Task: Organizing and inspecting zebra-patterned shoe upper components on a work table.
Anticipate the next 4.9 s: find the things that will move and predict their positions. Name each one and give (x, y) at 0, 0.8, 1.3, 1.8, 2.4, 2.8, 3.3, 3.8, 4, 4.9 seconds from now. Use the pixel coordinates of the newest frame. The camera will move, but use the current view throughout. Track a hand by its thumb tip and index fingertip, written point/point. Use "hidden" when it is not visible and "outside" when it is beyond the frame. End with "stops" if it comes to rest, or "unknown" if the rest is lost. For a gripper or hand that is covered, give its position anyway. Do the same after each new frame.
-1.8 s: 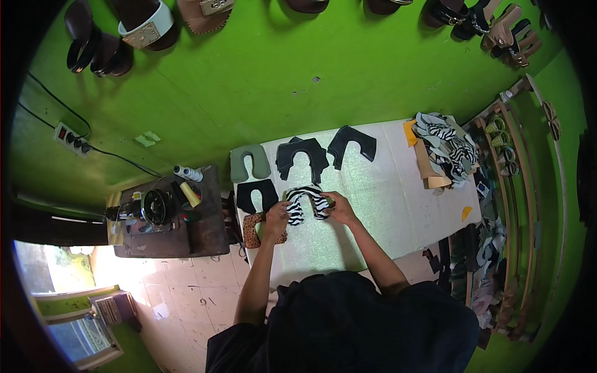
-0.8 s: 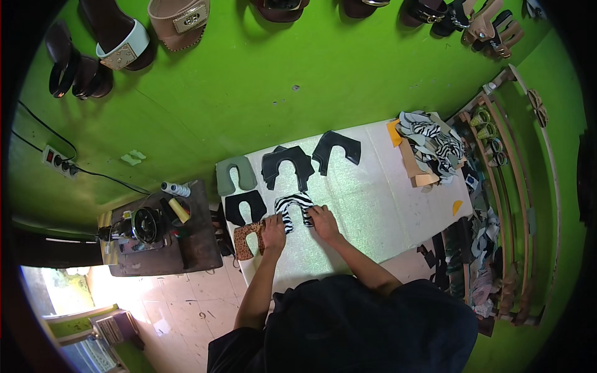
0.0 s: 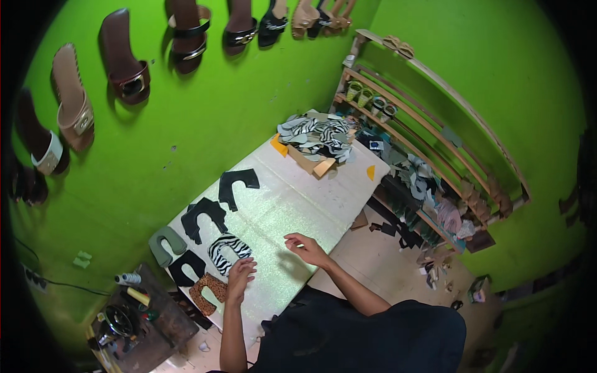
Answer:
zebra-patterned shoe upper: hidden (325, 135) (325, 135) (325, 135) (321, 137) (319, 135) (323, 119) (326, 133) (323, 151) (288, 253)
left hand: (252, 266)/(253, 261) (345, 223)/(343, 219) (351, 185)/(348, 185) (336, 157)/(334, 155) (315, 136)/(310, 133) (317, 141)/(309, 133) (321, 121)/(318, 119) (330, 149)/(326, 146) (331, 171)/(325, 169) (307, 289)/(297, 285)
right hand: (287, 247)/(285, 239) (370, 218)/(366, 212) (372, 186)/(369, 181) (356, 151)/(353, 148) (337, 139)/(337, 133) (333, 139)/(335, 133) (339, 120)/(338, 118) (345, 135)/(342, 127) (343, 151)/(338, 145) (321, 247)/(305, 244)

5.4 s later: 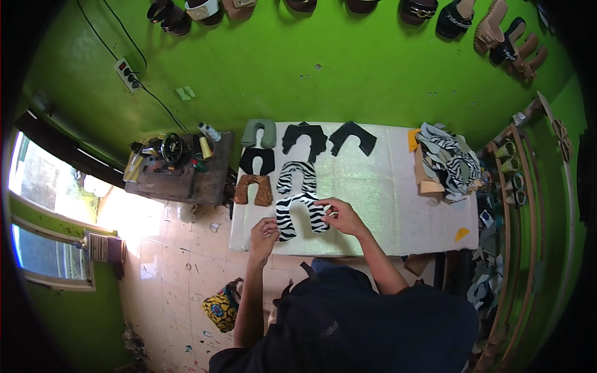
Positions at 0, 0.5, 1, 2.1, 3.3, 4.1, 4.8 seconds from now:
zebra-patterned shoe upper: (299, 200) (292, 176) (292, 170) (301, 166) stops
left hand: (280, 232)/(277, 223) (270, 202)/(271, 193) (268, 196)/(273, 186) (282, 183)/(285, 175) (278, 178)/(281, 171) (307, 185)/(317, 185) (402, 240)/(406, 235)
right hand: (325, 222)/(316, 206) (317, 205)/(311, 188) (309, 204)/(307, 185) (311, 190)/(312, 174) (313, 185)/(319, 168) (344, 216)/(358, 207) (415, 269)/(425, 259)

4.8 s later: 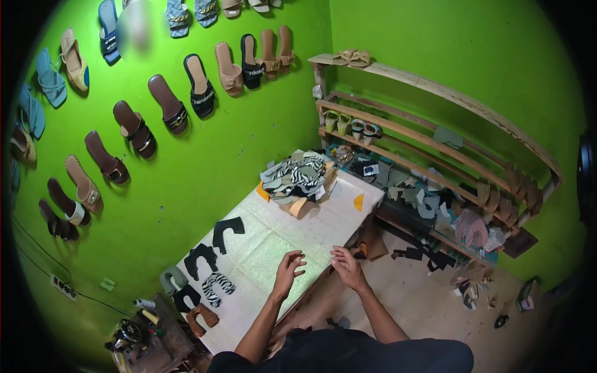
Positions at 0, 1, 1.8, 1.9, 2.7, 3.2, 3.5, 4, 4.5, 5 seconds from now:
zebra-patterned shoe upper: hidden (308, 159) (306, 158) (305, 158) (300, 148) (308, 149) (300, 178) (274, 231) (247, 295) (212, 309)
left hand: (298, 258)/(301, 253) (309, 198)/(310, 197) (313, 180)/(311, 178) (311, 180)/(310, 178) (283, 161)/(279, 161) (303, 175)/(300, 176) (300, 200)/(298, 203) (285, 261)/(274, 259) (265, 322)/(250, 316) (230, 335)/(218, 327)
right hand: (333, 262)/(335, 249) (339, 191)/(339, 184) (319, 175)/(321, 170) (318, 176)/(320, 170) (309, 149)/(308, 146) (316, 157)/(312, 151) (320, 190)/(310, 183) (304, 231)/(286, 225) (283, 288)/(265, 283) (252, 306)/(232, 300)

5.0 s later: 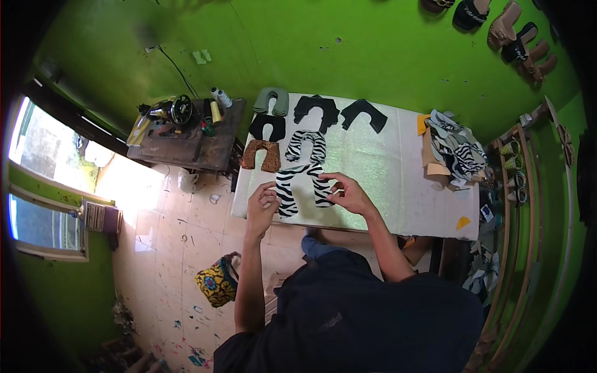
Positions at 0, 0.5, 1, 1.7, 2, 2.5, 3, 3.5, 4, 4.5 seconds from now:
zebra-patterned shoe upper: (300, 171) (294, 139) (298, 134) (311, 129) (313, 134) stops
left hand: (280, 201)/(277, 184) (272, 163)/(273, 150) (273, 159)/(278, 143) (289, 151)/(294, 139) (293, 154)/(298, 143) (293, 157)/(297, 145) (292, 159)/(297, 147) (293, 155)/(298, 148) (273, 155)/(278, 154) (317, 179)/(322, 178)
right hand: (329, 200)/(321, 178) (316, 173)/(312, 151) (312, 174)/(315, 154) (321, 157)/(324, 139) (321, 160)/(324, 143) (318, 163)/(323, 148) (319, 163)/(323, 148) (321, 163)/(321, 151) (324, 172)/(329, 165) (361, 213)/(365, 208)

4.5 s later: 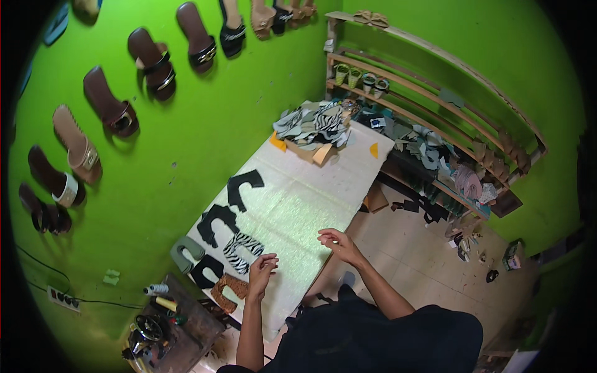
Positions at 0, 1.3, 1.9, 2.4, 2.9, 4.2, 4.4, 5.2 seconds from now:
zebra-patterned shoe upper: hidden (335, 113) (333, 110) (326, 106) (321, 110) (329, 99) (331, 98) (317, 150)
left hand: (275, 262)/(276, 257) (342, 151)/(340, 150) (328, 124)/(325, 121) (324, 123)/(322, 119) (304, 123)/(299, 123) (315, 109)/(309, 107) (322, 111)/(316, 109) (321, 181)/(309, 181)
right hand: (322, 241)/(319, 235) (368, 145)/(365, 141) (340, 121)/(338, 116) (334, 120)/(333, 116) (332, 117)/(331, 112) (334, 105)/(331, 106) (336, 104)/(332, 104) (334, 157)/(317, 151)

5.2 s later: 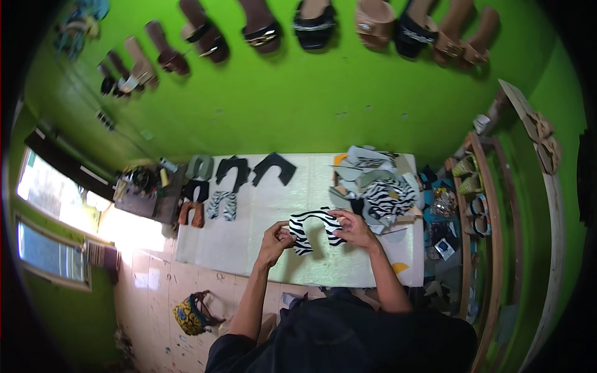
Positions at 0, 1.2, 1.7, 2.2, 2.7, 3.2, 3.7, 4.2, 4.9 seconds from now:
zebra-patterned shoe upper: (313, 215) (203, 228) (207, 210) (212, 201) (223, 195) (234, 199) (234, 199) (229, 196) (229, 196)
left hand: (295, 238)/(293, 225) (195, 251)/(194, 241) (195, 232)/(195, 224) (198, 218)/(201, 210) (211, 212)/(213, 204) (219, 214)/(222, 206) (220, 215)/(222, 208) (202, 203)/(206, 197) (199, 210)/(213, 205)
right hand: (335, 235)/(330, 215) (224, 249)/(216, 233) (221, 234)/(216, 218) (220, 226)/(219, 211) (232, 214)/(231, 200) (241, 216)/(242, 204) (239, 217)/(243, 204) (229, 210)/(239, 201) (230, 243)/(245, 235)

